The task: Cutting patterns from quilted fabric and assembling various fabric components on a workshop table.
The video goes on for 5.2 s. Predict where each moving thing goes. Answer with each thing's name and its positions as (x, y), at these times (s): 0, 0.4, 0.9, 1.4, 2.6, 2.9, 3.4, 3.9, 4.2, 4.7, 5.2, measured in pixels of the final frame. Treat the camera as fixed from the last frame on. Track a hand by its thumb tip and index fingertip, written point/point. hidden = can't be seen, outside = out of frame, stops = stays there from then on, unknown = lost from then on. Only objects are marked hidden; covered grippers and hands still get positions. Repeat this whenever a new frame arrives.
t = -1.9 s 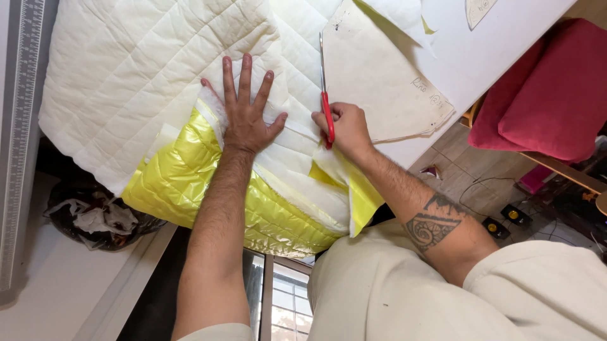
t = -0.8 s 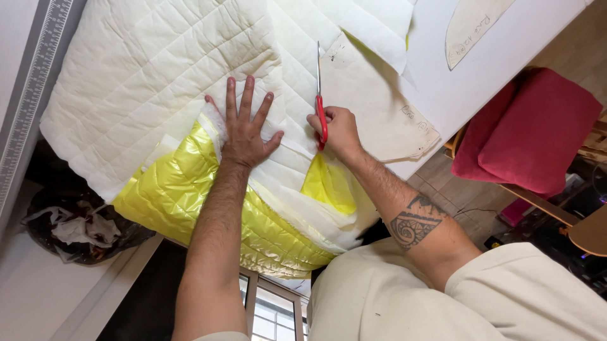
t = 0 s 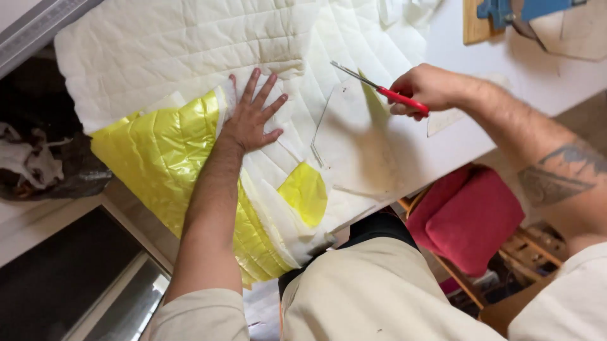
red-handled scissors: (384, 91) (415, 58) (389, 52) (374, 58) (468, 83) (473, 109) (473, 97) (473, 97) (473, 97) (473, 97) (462, 92)
large polygonal paper pattern: (356, 142) (356, 142) (356, 142) (356, 142) (356, 135) (357, 141) (366, 154) (356, 202) (380, 214) (428, 207) (432, 196)
polygonal yellow quilted panel: hidden hidden hidden hidden hidden hidden (369, 157) (362, 206) (390, 218) (443, 209) (454, 197)
left hand: (282, 135)/(287, 98) (378, 146)/(363, 118) (390, 141)/(365, 117) (389, 138)/(364, 114) (384, 145)/(358, 131) (339, 145)/(320, 123) (348, 167)/(322, 154) (333, 241)/(317, 231) (332, 250)/(291, 249) (441, 204)/(436, 186) (430, 182)/(418, 163)
right hand: (394, 116)/(396, 114) (432, 70)/(443, 62) (408, 61)/(412, 56) (392, 62)/(398, 53) (459, 109)/(466, 82) (466, 133)/(484, 101) (452, 178)/(456, 164) (435, 212)/(429, 204) (449, 223)/(447, 219) (479, 151)/(481, 139) (459, 117)/(472, 97)

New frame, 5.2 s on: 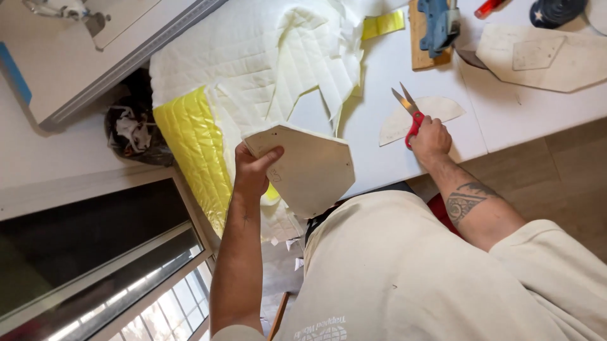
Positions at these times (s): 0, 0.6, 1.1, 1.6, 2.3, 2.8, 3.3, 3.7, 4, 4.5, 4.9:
red-handled scissors: (414, 115) (366, 158) (321, 192) (325, 190) (347, 174) (410, 135) (417, 133) stops
large polygonal paper pattern: (307, 169) (283, 179) (284, 201) (287, 201) (292, 197) (279, 165) (296, 164) (292, 190) (310, 192) (309, 136) (337, 134)
polygonal yellow quilted panel: (307, 165) (279, 175) (274, 190) (275, 188) (286, 184) (273, 164) (292, 163) (287, 187) (309, 188) (316, 127) (340, 124)
left hand: (284, 149)/(277, 134) (254, 170)/(246, 154) (267, 201)/(263, 188) (274, 203)/(273, 190) (270, 186)/(268, 173) (240, 148)/(229, 136) (270, 146)/(258, 135) (291, 166)/(283, 153) (306, 168)/(304, 161) (292, 121)/(280, 114) (299, 119)/(280, 114)
right hand: (412, 137)/(425, 120) (374, 195)/(364, 168) (327, 221)/(320, 184) (330, 206)/(325, 183) (337, 197)/(337, 169) (410, 155)/(421, 142) (353, 147)/(352, 139) (284, 161)/(282, 156) (341, 161)/(346, 162) (523, 114)/(520, 114) (455, 124)/(456, 117)

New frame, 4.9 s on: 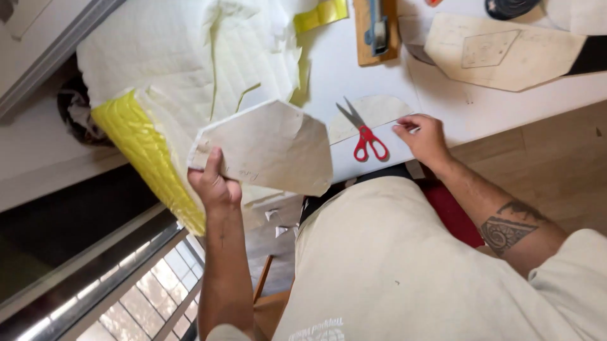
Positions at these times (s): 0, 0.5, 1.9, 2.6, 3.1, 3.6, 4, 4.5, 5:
large polygonal paper pattern: (270, 149) (263, 154) (279, 123) (295, 134) (298, 158) (298, 117) (308, 117) (266, 138) (281, 168)
polygonal yellow quilted panel: (267, 145) (246, 166) (277, 136) (284, 146) (274, 173) (279, 138) (301, 123) (270, 134) (261, 160)
left hand: (219, 146)/(200, 141) (179, 178)/(142, 171) (274, 153)/(273, 155) (268, 179)/(261, 170) (244, 188)/(247, 175) (276, 161)/(271, 157) (291, 167)/(286, 167) (234, 163)/(237, 167) (214, 199)/(211, 206)
right hand: (398, 129)/(401, 120) (302, 156)/(299, 152) (380, 143)/(382, 144) (307, 134)/(309, 104) (291, 161)/(283, 158) (275, 188)/(277, 183) (297, 184)/(300, 187) (448, 109)/(451, 111) (315, 137)/(321, 127)

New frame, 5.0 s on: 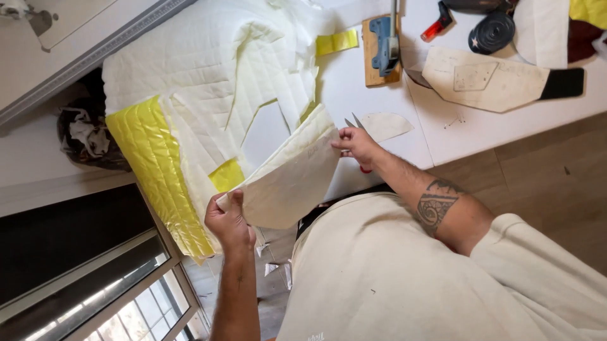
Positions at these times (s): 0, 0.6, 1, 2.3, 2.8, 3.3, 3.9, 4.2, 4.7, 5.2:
red-handled scissors: (360, 134) (360, 134) (360, 134) (360, 134) (360, 134) (360, 134) (360, 134) (360, 134) (360, 134) (367, 146)
large polygonal paper pattern: (289, 180) (293, 153) (300, 150) stops
polygonal yellow quilted panel: (285, 153) (201, 172) (362, 143) (583, 96) outside outside (585, 70) (584, 84) (492, 62) (495, 67)
small yellow quilted piece: hidden hidden hidden outside outside outside (532, 57) (513, 75) (455, 169) (441, 241)
left hand: (236, 189)/(231, 197) (237, 220)/(229, 216) (392, 230)/(387, 218) (474, 72)/(476, 55) outside outside (498, 74)/(481, 67) (488, 86)/(482, 76) (438, 167)/(416, 154) (448, 239)/(434, 239)
right hand: (329, 143)/(333, 137) (314, 152)/(319, 147) (376, 162)/(371, 153) outside outside outside outside outside (493, 70)/(495, 55) (379, 167)/(375, 151)

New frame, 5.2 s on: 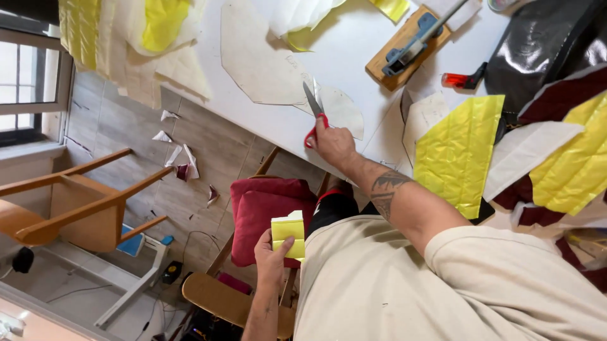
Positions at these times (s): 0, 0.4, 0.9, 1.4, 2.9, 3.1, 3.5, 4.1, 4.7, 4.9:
red-handled scissors: (319, 116) (339, 127) (448, 244) (471, 252) (385, 113) stops
polygonal yellow quilted panel: (460, 154) (460, 154) (460, 154) (460, 154) (460, 154) (460, 154) (484, 164) (564, 228) stops
small yellow quilted piece: (288, 236) (299, 219) (410, 223) (467, 265) (370, 196) (408, 198) (501, 228) (525, 239) (573, 272) outside
half-round yellow piece with white backing: (526, 152) (526, 152) (526, 152) (526, 152) (526, 152) (526, 152) (526, 152) (530, 155) (540, 173) (536, 197)
left hand: (296, 238)/(288, 229) (303, 215)/(296, 207) (391, 216)/(387, 202) (440, 250)/(438, 232) (354, 186)/(353, 180) (400, 189)/(396, 183) (456, 159)/(455, 123) (513, 178)/(501, 167) (541, 172)/(535, 173) (521, 197)/(522, 195)
right hand: (310, 142)/(320, 126) (339, 148)/(345, 123) (447, 282)/(438, 242) (476, 288)/(471, 257) (390, 150)/(386, 132) (408, 194)/(405, 176) (496, 232)/(498, 228) (514, 239)/(517, 234) (561, 271)/(559, 264) (590, 258)/(594, 244)

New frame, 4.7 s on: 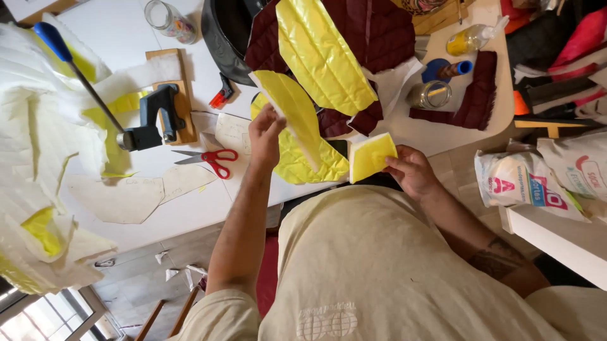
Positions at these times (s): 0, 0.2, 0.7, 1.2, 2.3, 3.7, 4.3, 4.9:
polygonal yellow quilted panel: (303, 156) (303, 156) (293, 144) (213, 181) (231, 138) (209, 146) stops
small yellow quilted piece: (372, 157) (341, 152) (374, 152) (340, 162) (338, 160) (271, 190) (254, 186) (255, 183)
half-round yellow piece with white backing: (292, 114) (306, 130) (370, 138) (337, 151) (333, 152) (254, 144) stops
half-round maroon quilted piece: (337, 123) (337, 123) (337, 123) (337, 123) (337, 123) (326, 120) (308, 116) (318, 100)
left hand: (283, 118)/(280, 122) (291, 143)/(288, 143) (271, 129)/(246, 115) (199, 181)/(186, 174) (241, 177)/(236, 181) (276, 188)/(268, 183) (256, 183)/(249, 168) (255, 183)/(250, 163)
right hand: (382, 157)/(382, 151) (350, 147)/(345, 135) (385, 147)/(388, 144) (348, 154)/(351, 151) (347, 161)/(351, 156) (309, 136)/(298, 118) (309, 116)/(314, 110) (345, 107)/(351, 108)

